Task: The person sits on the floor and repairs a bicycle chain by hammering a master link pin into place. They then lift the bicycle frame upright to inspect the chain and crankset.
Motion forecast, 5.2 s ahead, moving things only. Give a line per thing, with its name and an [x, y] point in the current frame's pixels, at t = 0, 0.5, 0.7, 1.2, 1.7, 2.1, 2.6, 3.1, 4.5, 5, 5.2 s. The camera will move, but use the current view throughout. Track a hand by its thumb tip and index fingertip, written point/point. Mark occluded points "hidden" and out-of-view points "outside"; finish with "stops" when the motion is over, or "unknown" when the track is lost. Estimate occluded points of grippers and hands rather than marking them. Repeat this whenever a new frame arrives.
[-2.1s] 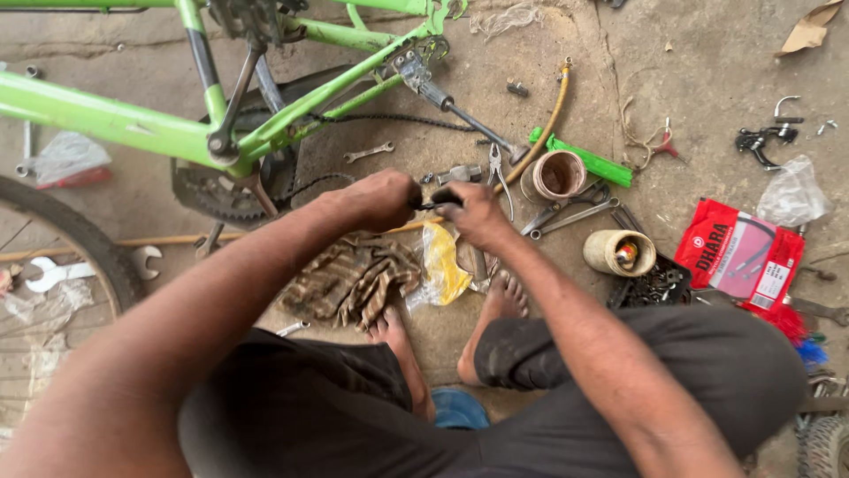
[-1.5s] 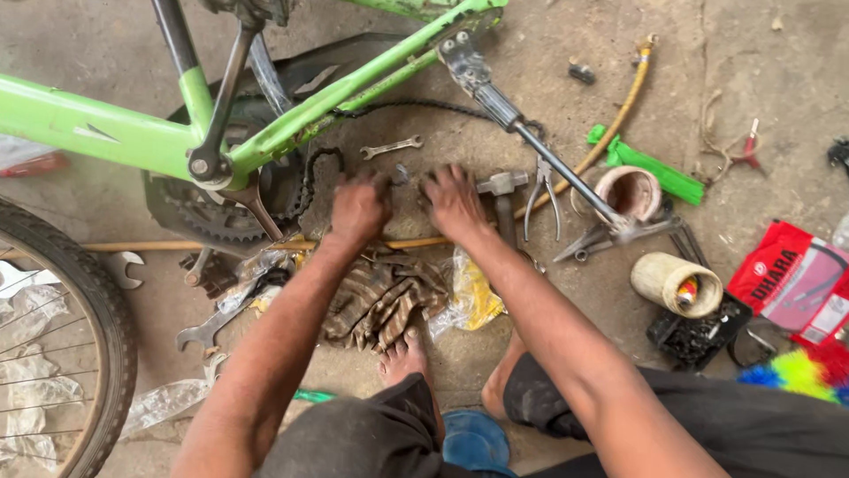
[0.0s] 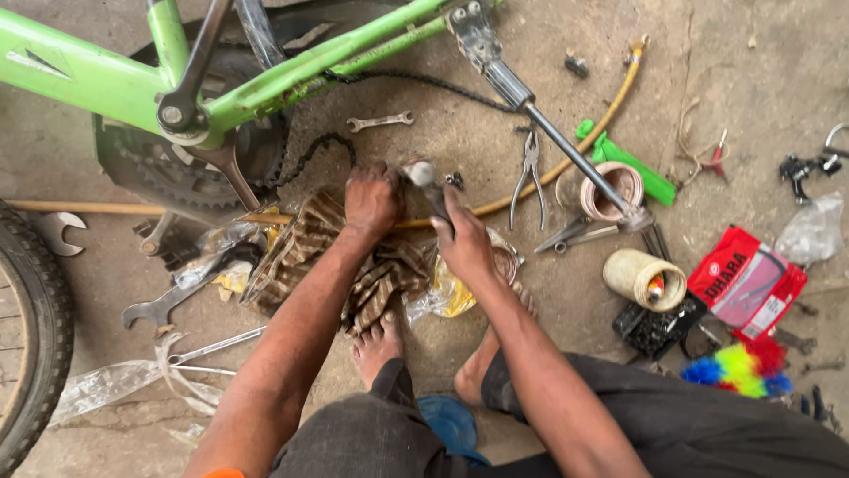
black bicycle chain: [356, 162] [360, 174] [399, 182] [397, 184] [391, 183] [387, 188] [399, 184] stops
hammer with wooden handle: [432, 197] [494, 180] [500, 184] [500, 184] [500, 184] [500, 184] [500, 184] [500, 184] [493, 179] [448, 190] [466, 188]
small steel nut: hidden hidden hidden hidden hidden [368, 219] [411, 214] [413, 184] [391, 170] stops
left hand: [397, 187]/[393, 181] [398, 195]/[421, 172] [396, 186]/[400, 172] [390, 191]/[388, 187] [392, 190]/[386, 184] [379, 173]/[378, 156] [398, 195]/[391, 183] [395, 194]/[388, 185] [393, 191]/[388, 184] [391, 191]/[387, 184] [390, 190]/[397, 177]
right hand: [436, 218]/[449, 179] [506, 197]/[514, 179] [468, 194]/[469, 179] [455, 193]/[462, 185] [409, 221]/[402, 221] [387, 228]/[378, 214] [411, 223]/[411, 214] [422, 192]/[424, 178] [484, 205]/[504, 173] [445, 211]/[457, 179] [461, 203]/[474, 180]

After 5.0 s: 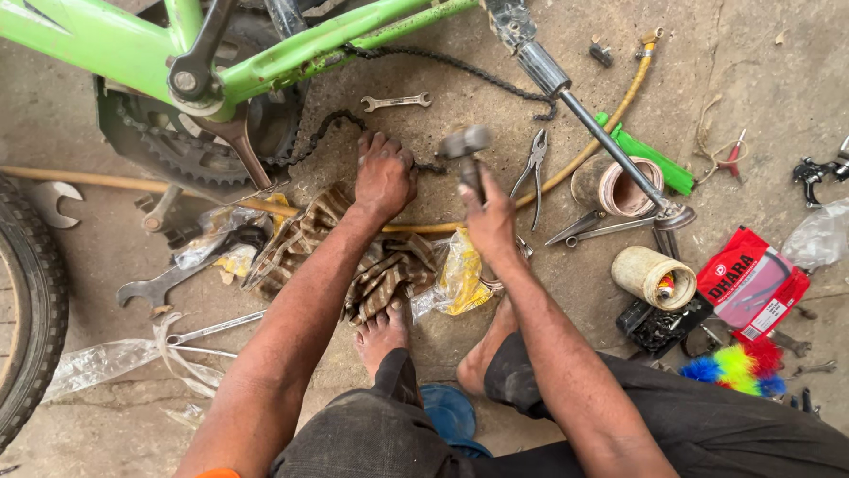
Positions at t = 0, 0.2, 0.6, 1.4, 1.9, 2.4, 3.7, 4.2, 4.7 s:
black bicycle chain: [419, 167] [421, 165] [427, 168] [417, 166] [421, 163] [421, 164] [426, 156] [462, 171] [454, 185]
hammer with wooden handle: [471, 173] [490, 171] [495, 174] [457, 205] [455, 199] [456, 171] [503, 247] stops
left hand: [409, 169]/[406, 162] [408, 169]/[417, 155] [407, 183]/[432, 168] [406, 168]/[403, 172] [405, 175]/[408, 171] [399, 173]/[403, 167] [428, 179]/[432, 165] [454, 183]/[454, 168] [443, 197]/[444, 180]
right hand: [465, 194]/[479, 161] [482, 186]/[496, 163] [485, 183]/[490, 167] [450, 221]/[468, 185] [457, 216]/[472, 183] [461, 204]/[472, 162] [543, 130]/[550, 105] [471, 186]/[474, 173] [464, 195]/[461, 179]

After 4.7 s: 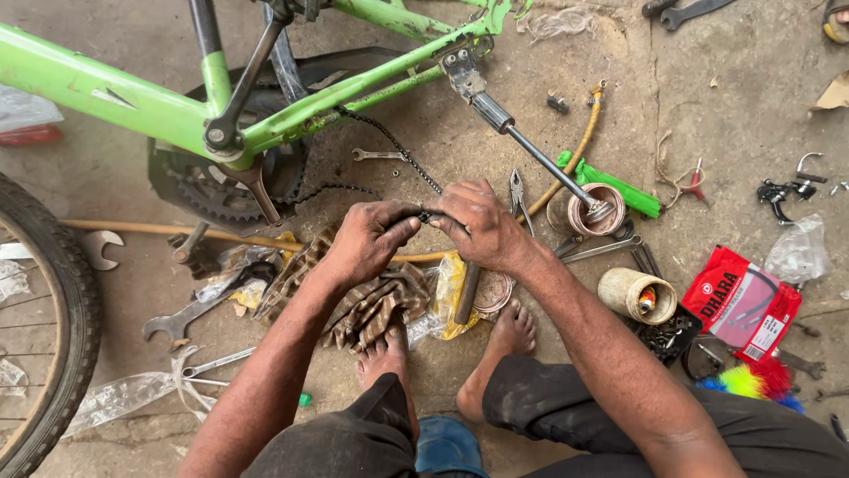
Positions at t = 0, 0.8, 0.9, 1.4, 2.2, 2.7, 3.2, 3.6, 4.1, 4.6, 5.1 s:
black bicycle chain: [426, 215] [427, 198] [422, 195] [420, 199] [431, 212] [432, 186] [429, 192] [428, 194] stops
hammer with wooden handle: [468, 281] [468, 281] [468, 281] [468, 281] [468, 281] [468, 281] [476, 222] [463, 211] [456, 184] stops
left hand: [416, 224]/[419, 212] [430, 217]/[419, 193] [426, 209]/[416, 189] [423, 213]/[407, 196] [432, 219]/[411, 215] [400, 200]/[414, 185] [396, 208]/[403, 200] [395, 208]/[402, 200] [398, 212]/[405, 205] [388, 210]/[394, 212] [393, 212]/[396, 213]
right hand: [436, 224]/[432, 210] [439, 198]/[432, 192] [437, 200]/[430, 190] [435, 203]/[429, 194] [443, 216]/[441, 214] [468, 189]/[455, 180] [465, 247]/[495, 219] [461, 227]/[460, 223] [456, 206]/[456, 199] [459, 208]/[463, 195] [457, 203]/[457, 199]

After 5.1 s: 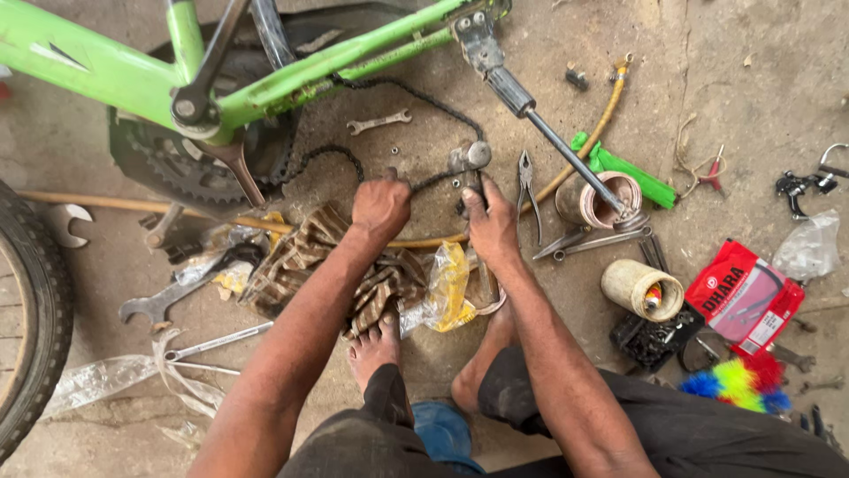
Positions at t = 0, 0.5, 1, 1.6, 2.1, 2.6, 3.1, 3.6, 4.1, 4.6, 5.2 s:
hammer with wooden handle: [474, 183] [463, 184] [446, 205] [480, 224] [466, 251] [466, 251] [466, 251] [466, 251] [480, 213] [486, 206] [482, 206]
small steel nut: [394, 151] [394, 151] [394, 151] [394, 151] [399, 151] [455, 167] [432, 177] [455, 181] stops
left hand: [393, 199]/[396, 200] [400, 197]/[399, 201] [405, 200]/[403, 205] [392, 201]/[400, 191] [393, 202]/[398, 190] [392, 204]/[396, 194] [392, 205]/[396, 195] [393, 207]/[398, 196] [390, 204]/[399, 193] [399, 205]/[402, 193] [395, 197]/[418, 187]
right hand: [465, 194]/[464, 188] [460, 201]/[463, 184] [440, 212]/[454, 189] [487, 215]/[474, 219] [406, 153]/[391, 148] [452, 182]/[453, 159] [438, 194]/[427, 157] [439, 190]/[439, 155] [473, 226]/[487, 201] [476, 205]/[477, 199] [472, 210]/[474, 209]

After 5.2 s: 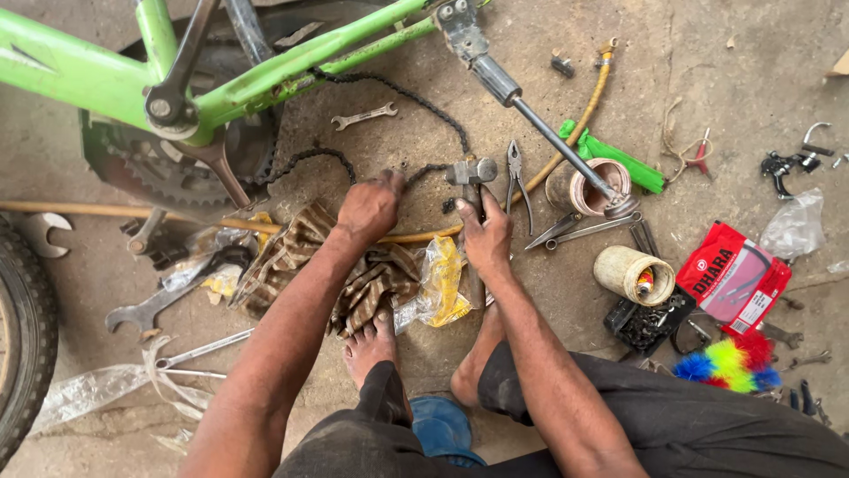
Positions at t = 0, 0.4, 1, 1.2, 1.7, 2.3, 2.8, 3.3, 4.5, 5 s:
black bicycle chain: [421, 173] [412, 183] [412, 183] [410, 180] [407, 187] [414, 181] [422, 173] [419, 178] [425, 175] [445, 188]
hammer with wooden handle: [471, 199] [441, 199] [458, 181] [434, 180] [427, 177] [490, 183] [490, 183] [489, 179] [491, 182] [511, 187]
left hand: [383, 192]/[406, 182] [381, 196]/[399, 186] [384, 195]/[389, 190] [390, 199]/[393, 190] [398, 200]/[399, 197] [391, 205]/[396, 194] [390, 205]/[396, 188] [391, 201]/[392, 196] [396, 212]/[394, 199] [429, 223]/[431, 214]
right hand: [461, 203]/[464, 202] [437, 206]/[444, 181] [452, 195]/[456, 178] [431, 191]/[436, 162] [432, 186]/[435, 165] [449, 215]/[427, 178] [443, 214]/[422, 182] [485, 208]/[510, 175] [371, 247]/[365, 244] [516, 232]/[533, 202]

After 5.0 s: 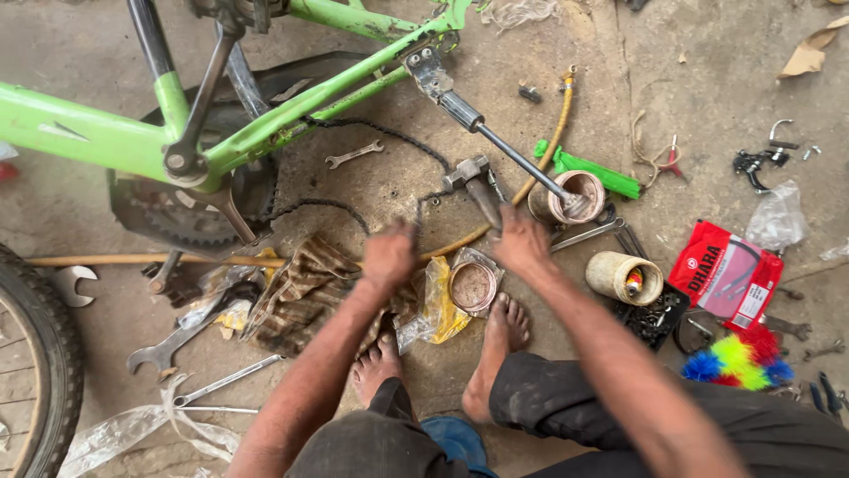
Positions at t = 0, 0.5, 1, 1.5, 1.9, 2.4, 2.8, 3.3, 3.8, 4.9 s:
black bicycle chain: [419, 206] [444, 241] [478, 168] stops
hammer with wooden handle: [482, 197] [552, 280] [611, 268] stops
round pinkish jar lid: [471, 284] [471, 284] [471, 284] [517, 246] [597, 165] [554, 174] [551, 180] [666, 229] [531, 296] [535, 241]
grimy jar with pink rim: [569, 198] [569, 198] [569, 198] [569, 198] [569, 198] [569, 198] [545, 189] [639, 254] [485, 307] [495, 255]
left hand: [411, 240]/[412, 233] [424, 270]/[432, 260] [427, 205]/[424, 217] [527, 220]/[516, 201] [491, 221]/[474, 212] [493, 220]/[475, 207] [498, 223]/[482, 220] [499, 206]/[515, 209] [398, 260]/[451, 224] [419, 224]/[448, 209]
right hand: [495, 238]/[507, 209] [589, 283]/[583, 274] [505, 294]/[476, 266] [483, 264]/[483, 222] [573, 184]/[621, 136] [524, 196]/[557, 177] [514, 198]/[537, 149] [604, 271]/[619, 173] [506, 301]/[496, 214] [513, 215]/[512, 149]

